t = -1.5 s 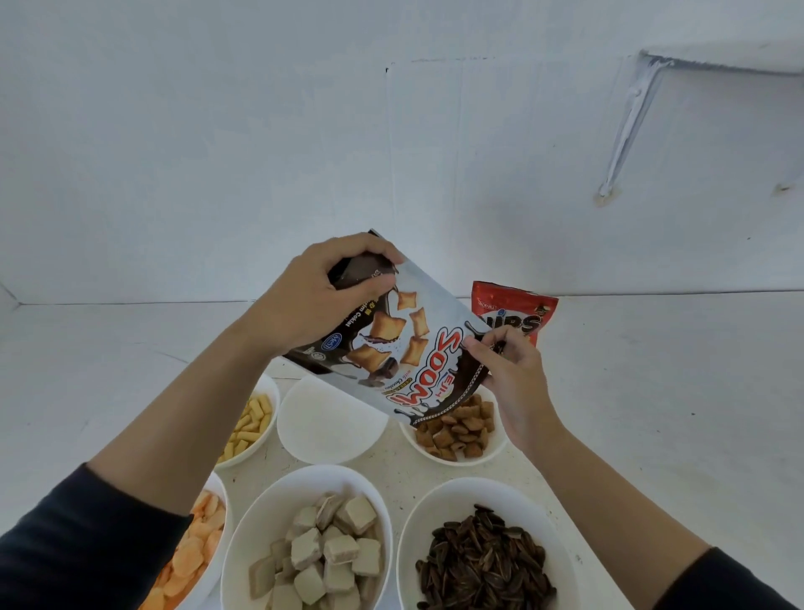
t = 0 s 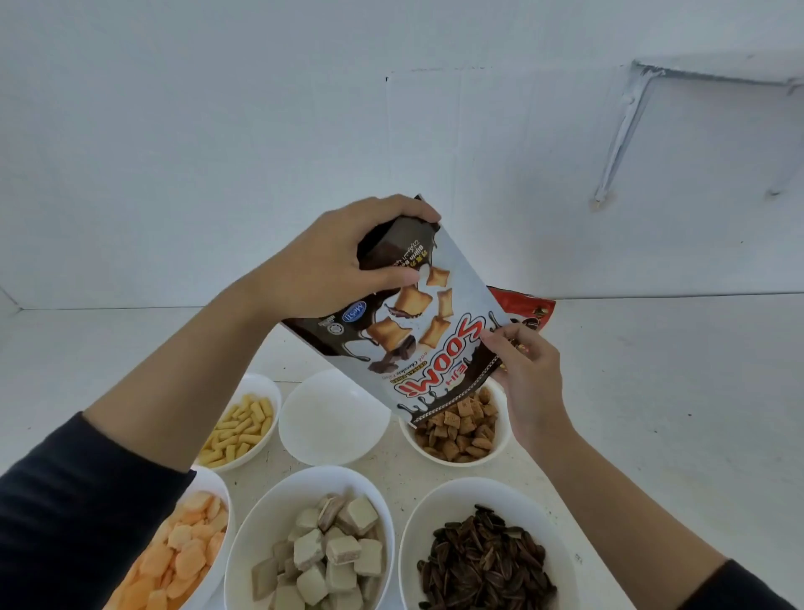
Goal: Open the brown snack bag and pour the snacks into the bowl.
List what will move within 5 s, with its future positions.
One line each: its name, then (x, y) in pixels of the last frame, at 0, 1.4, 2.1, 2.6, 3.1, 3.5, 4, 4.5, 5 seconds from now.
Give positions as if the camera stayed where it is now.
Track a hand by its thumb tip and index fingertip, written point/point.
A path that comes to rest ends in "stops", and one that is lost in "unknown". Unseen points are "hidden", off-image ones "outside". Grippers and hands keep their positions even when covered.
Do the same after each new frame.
brown and white SooMi snack bag: (402, 321) (389, 340) (298, 359) outside hidden hidden outside outside outside
left hand: (419, 268)/(436, 220) (330, 354)/(338, 335) (276, 362)/(270, 322) outside unknown
right hand: (481, 330)/(483, 340) (446, 353)/(480, 319) (361, 287)/(375, 259) outside outside outside outside outside outside

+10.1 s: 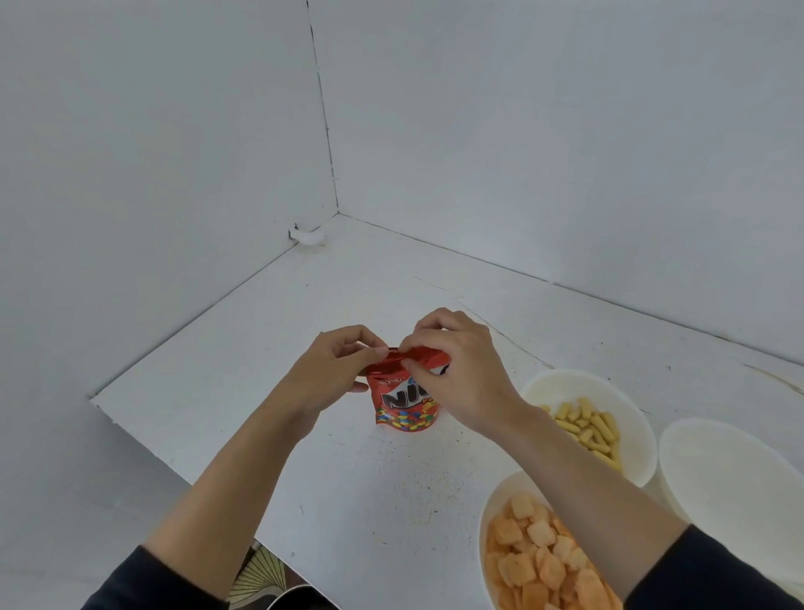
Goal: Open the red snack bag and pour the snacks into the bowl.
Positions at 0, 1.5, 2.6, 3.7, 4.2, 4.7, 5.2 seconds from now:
red Nips snack bag: (406, 392) (412, 411) (421, 403) (515, 309) (674, 347) (719, 401) (720, 435)
left hand: (384, 347)/(384, 360) (418, 368)/(432, 372) (398, 336)/(408, 332) (487, 329)/(476, 295) (610, 342)/(615, 317) (675, 383)/(697, 358) (687, 412)/(701, 378)
right hand: (404, 358)/(399, 349) (426, 381)/(430, 375) (424, 381)/(431, 377) (576, 259)/(578, 275) (771, 324)/(787, 296) (795, 407)/outside (792, 448)/(800, 434)

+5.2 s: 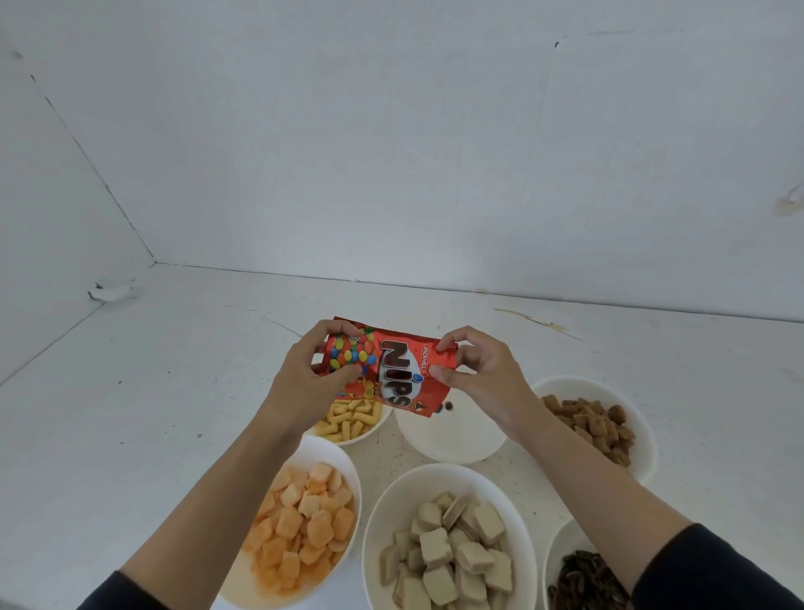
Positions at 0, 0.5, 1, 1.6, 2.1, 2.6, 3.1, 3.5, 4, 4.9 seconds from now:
red Nips snack bag: (389, 369) (379, 326) (392, 340) (407, 283) (435, 354) (435, 297) (436, 347) (420, 319) (314, 308) outside
left hand: (357, 358)/(354, 329) (341, 295)/(342, 279) (359, 309)/(364, 295) (387, 232)/(394, 198) (435, 321)/(435, 308) (439, 260)/(439, 239) (425, 304)/(439, 291) (370, 286)/(370, 272) (236, 317)/(218, 305) outside
right hand: (430, 363)/(439, 351) (420, 326)/(437, 313) (429, 346)/(446, 334) (451, 312)/(471, 305) (468, 349)/(481, 366) (473, 308)/(485, 330) (424, 346)/(434, 308) (442, 349)/(458, 320) (366, 346)/(382, 318) outside

